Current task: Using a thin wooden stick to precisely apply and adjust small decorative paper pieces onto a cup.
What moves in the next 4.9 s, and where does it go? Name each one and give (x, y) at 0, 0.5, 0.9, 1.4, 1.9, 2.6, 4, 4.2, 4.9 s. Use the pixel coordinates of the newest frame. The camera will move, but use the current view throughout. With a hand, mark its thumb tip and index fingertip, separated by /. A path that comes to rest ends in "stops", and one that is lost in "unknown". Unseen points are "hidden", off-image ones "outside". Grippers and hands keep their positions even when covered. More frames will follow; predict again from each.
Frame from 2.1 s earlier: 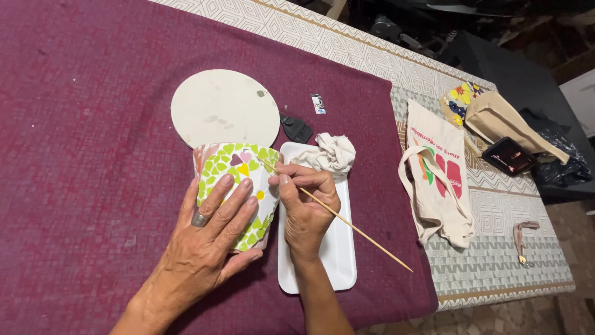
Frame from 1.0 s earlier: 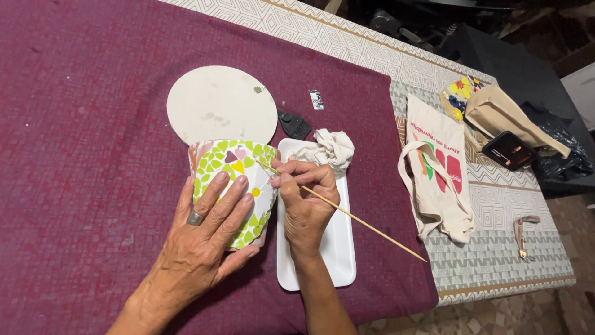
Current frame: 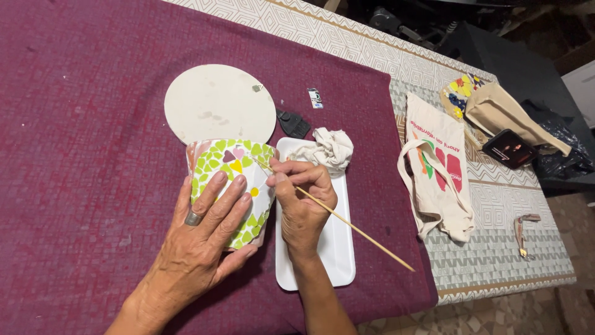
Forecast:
right hand: (280, 175)/(290, 184) (279, 172)/(286, 183) (276, 172)/(281, 182) (275, 172)/(282, 181) (282, 168)/(290, 179) (278, 169)/(287, 179) (277, 169)/(287, 180) (275, 167)/(284, 175) (263, 166)/(268, 172)

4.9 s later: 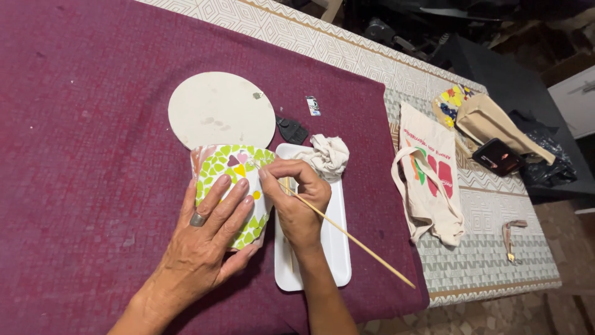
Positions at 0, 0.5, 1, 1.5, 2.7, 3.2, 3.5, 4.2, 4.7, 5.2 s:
long thin wooden skewer: (336, 226) (333, 218) (332, 220) (341, 203) (345, 183) (346, 183) (342, 188) (341, 195) (346, 200) (344, 200)
right hand: (265, 170)/(270, 175) (260, 170)/(268, 178) (255, 172)/(267, 185) (257, 171)/(268, 180) (266, 175)/(277, 181) (263, 176)/(275, 182) (260, 176)/(273, 182) (271, 172)/(283, 181) (275, 166)/(284, 178) (274, 163)/(283, 174)

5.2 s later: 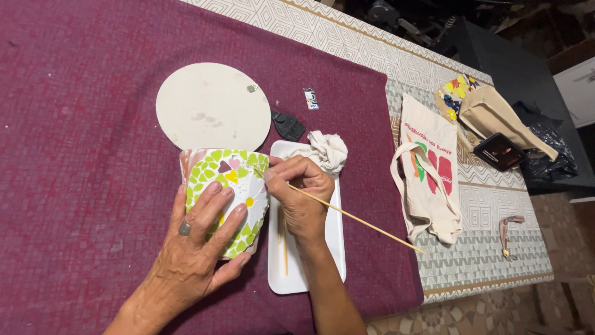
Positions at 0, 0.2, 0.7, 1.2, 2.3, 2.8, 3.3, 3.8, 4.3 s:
long thin wooden skewer: (339, 211) (339, 211) (338, 220) (338, 215) (327, 251) (303, 188) stops
shorter wooden stick with a flat tip: (284, 240) (284, 240) (284, 240) (284, 240) (284, 240) (284, 240) (303, 201) (305, 203) (308, 215)
left hand: (250, 252)/(243, 213) (248, 252)/(242, 211) (251, 251)/(245, 212) (251, 252)/(245, 213) (252, 251)/(261, 215) (268, 253)/(286, 232) (264, 258)/(285, 224) (264, 261)/(282, 224) (266, 261)/(282, 230)
right hand: (266, 171)/(276, 183) (262, 173)/(272, 184) (262, 173)/(272, 184) (264, 171)/(276, 182) (292, 176)/(295, 171) (308, 207)/(285, 171) (285, 213)/(284, 203) (290, 217)/(289, 223) (296, 217)/(297, 218)

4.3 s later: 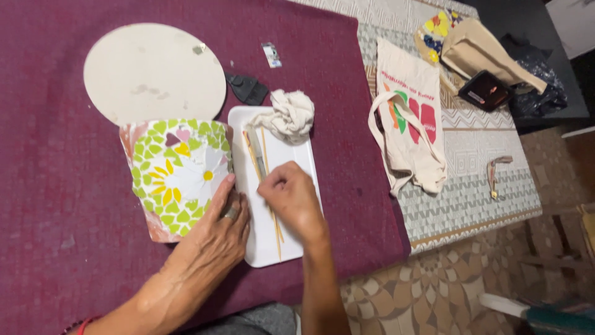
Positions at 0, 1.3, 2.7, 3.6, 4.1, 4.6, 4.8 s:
shorter wooden stick with a flat tip: (263, 184) (213, 144) (183, 178) (196, 111) (198, 114) stops
cup-shaped pot with green floral mosaic: (178, 179) (161, 182) (147, 188) (154, 179) stops
left hand: (236, 237)/(249, 203) (183, 194)/(176, 160) (152, 188)/(161, 163) (190, 202)/(184, 179) stops
right hand: (264, 187)/(266, 188) (205, 140)/(221, 136) (178, 178)/(175, 167) (217, 119)/(218, 117) (215, 121)/(218, 120) (220, 121)/(220, 120) (212, 124)/(215, 123)

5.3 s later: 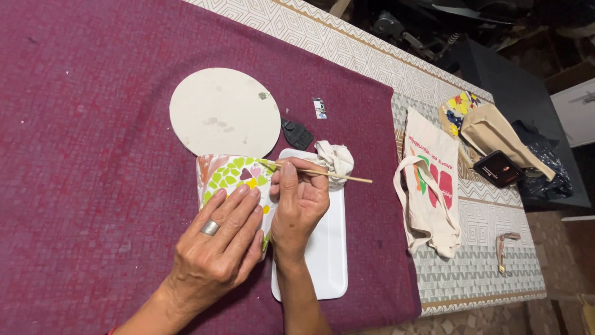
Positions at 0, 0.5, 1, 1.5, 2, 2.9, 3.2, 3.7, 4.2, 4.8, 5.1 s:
shorter wooden stick with a flat tip: (317, 172) (312, 176) (311, 177) (309, 181) (311, 179) (308, 182) (308, 183) (307, 186) (313, 183) (311, 184) (308, 186)
right hand: (290, 165)/(289, 164) (282, 168)/(283, 166) (282, 171)/(282, 170) (278, 170)/(280, 168) (283, 172)/(283, 171) (277, 174)/(277, 171) (278, 172)/(278, 171) (277, 176)/(277, 173) (284, 177)/(284, 178) (283, 179)/(283, 179) (278, 179)/(278, 181)

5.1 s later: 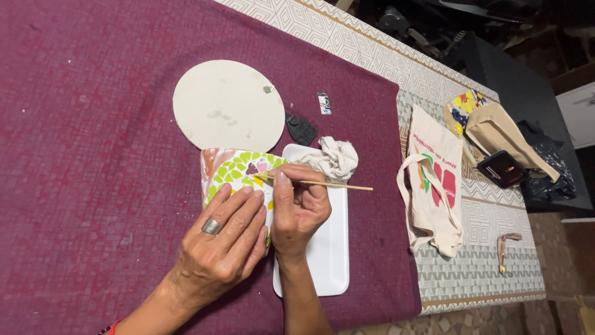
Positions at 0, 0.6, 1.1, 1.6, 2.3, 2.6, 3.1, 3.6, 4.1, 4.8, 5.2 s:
shorter wooden stick with a flat tip: (313, 182) (322, 188) (318, 186) (324, 180) (327, 178) stops
left hand: (265, 228)/(265, 210) (266, 227)/(268, 210) (266, 228)/(268, 209) (258, 227)/(262, 197) (262, 222)/(260, 198) (261, 224)/(269, 185) (252, 220)/(244, 203) (265, 221)/(259, 193) (269, 215)/(269, 158) (269, 227)/(261, 172) (266, 227)/(249, 183)
right hand: (283, 175)/(283, 177) (293, 178)/(293, 179) (287, 176)/(288, 178) (299, 173)/(299, 174) (301, 170)/(302, 171) stops

